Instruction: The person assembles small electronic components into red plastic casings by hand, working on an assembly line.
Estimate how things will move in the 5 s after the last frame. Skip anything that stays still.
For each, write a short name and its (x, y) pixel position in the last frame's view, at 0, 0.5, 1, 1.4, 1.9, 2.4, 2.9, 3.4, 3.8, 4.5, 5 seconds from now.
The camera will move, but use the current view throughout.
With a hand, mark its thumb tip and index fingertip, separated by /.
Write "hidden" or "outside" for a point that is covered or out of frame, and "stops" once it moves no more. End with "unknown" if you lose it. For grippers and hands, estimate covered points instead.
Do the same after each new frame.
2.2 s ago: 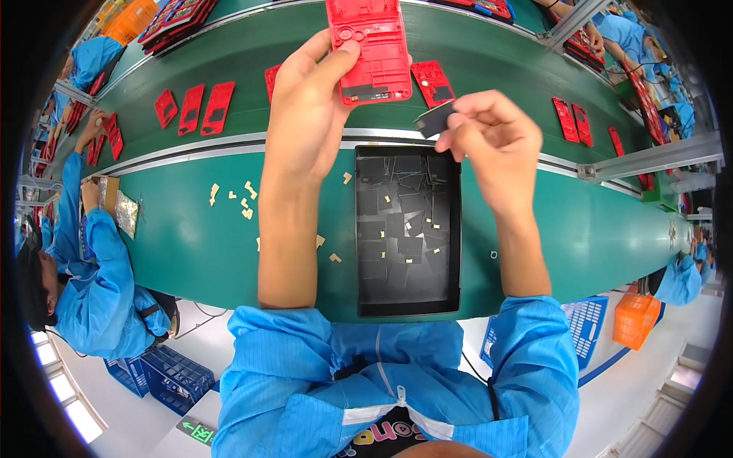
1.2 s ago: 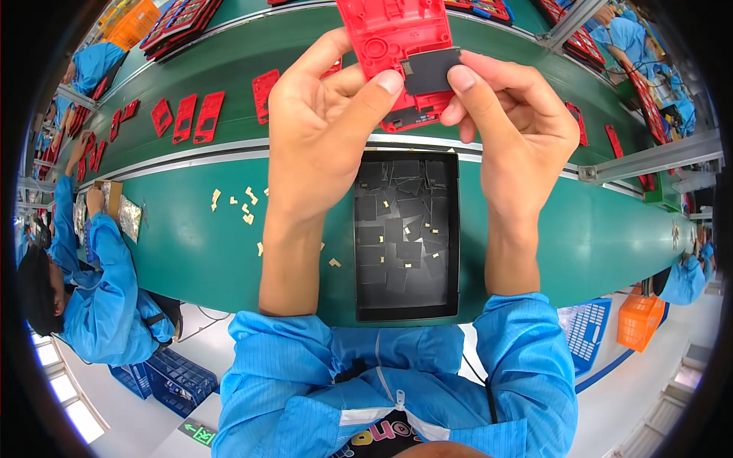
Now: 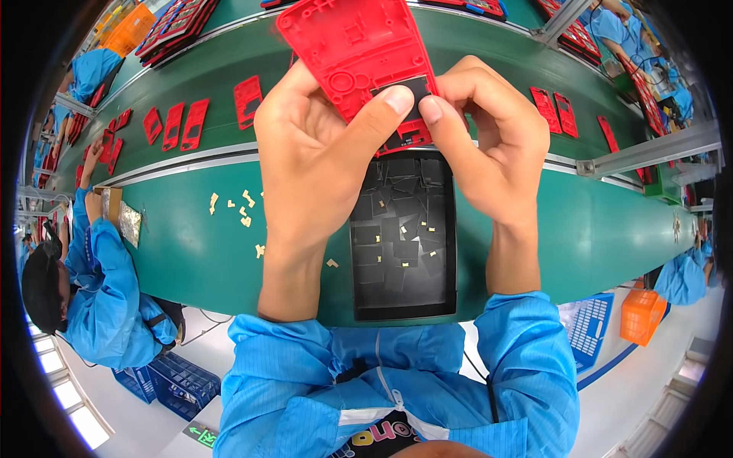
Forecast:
red plastic casing: (365, 64) (389, 68) (450, 87) (333, 85) stops
red plastic casing: (545, 110) (545, 110) (545, 110) (536, 103) (431, 296) (457, 162) (351, 81) (344, 80) (357, 76) (226, 58) hidden
small black rectangular component: (403, 96) (423, 112) (465, 97) (407, 99) (407, 99) (407, 99) (407, 99) (407, 99) hidden hidden hidden
small black rectangular component: hidden hidden hidden hidden hidden hidden hidden (404, 162) (444, 117) (422, 75) (422, 78)
left hand: (396, 92)/(382, 47) (411, 105)/(404, 55) (364, 57)/(335, 39) (331, 43)/(317, 32) (391, 63)/(399, 62) (421, 106)/(419, 63) (336, 52)/(356, 38) (337, 47)/(359, 38) (356, 60)/(360, 39) (388, 81)/(385, 44) (391, 80)/(388, 46)
right hand: (419, 105)/(428, 101) (427, 106)/(449, 120) (448, 82)/(453, 96) (521, 109)/(532, 100) (465, 133)/(468, 53) (466, 88)/(474, 48) (405, 186)/(407, 174) (414, 169)/(414, 166) (459, 101)/(448, 97) (443, 75)/(446, 57) (437, 79)/(438, 66)

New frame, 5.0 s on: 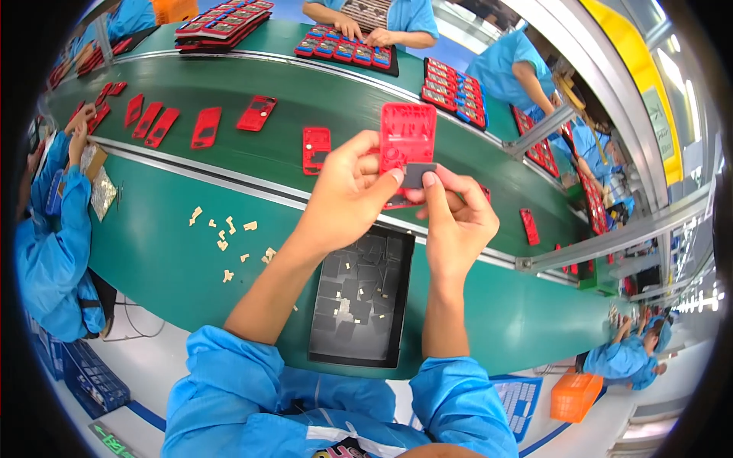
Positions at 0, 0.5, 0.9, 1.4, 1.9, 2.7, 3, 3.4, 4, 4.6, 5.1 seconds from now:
red plastic casing: (407, 151) (399, 149) (389, 144) (408, 164) (426, 169) (424, 176) (403, 171) (403, 171) (403, 171) hidden hidden
red plastic casing: (529, 226) (529, 226) (529, 226) (529, 226) (529, 226) (529, 226) (529, 226) (529, 226) (449, 193) (396, 206) (395, 187)
small black rectangular component: (419, 175) (418, 174) (408, 168) (415, 188) (425, 195) (435, 189) (438, 187) (438, 187) hidden hidden hidden
left hand: (402, 171)/(407, 146) (403, 171)/(406, 145) (403, 169)/(402, 143) (415, 189)/(417, 158) (420, 195)/(427, 161) (380, 152)/(366, 115) (376, 148)/(372, 119) (374, 146)/(374, 130) (416, 174)/(397, 158) (403, 170)/(402, 156) (398, 168)/(395, 153)
right hand: (430, 179)/(434, 170) (424, 183)/(433, 165) (413, 186)/(422, 160) (422, 196)/(424, 199) (423, 195)/(437, 210) (422, 182)/(421, 186) (448, 187)/(449, 181) (488, 205)/(508, 207) (451, 211)/(464, 185) (396, 260)/(400, 244) (411, 237)/(423, 242)

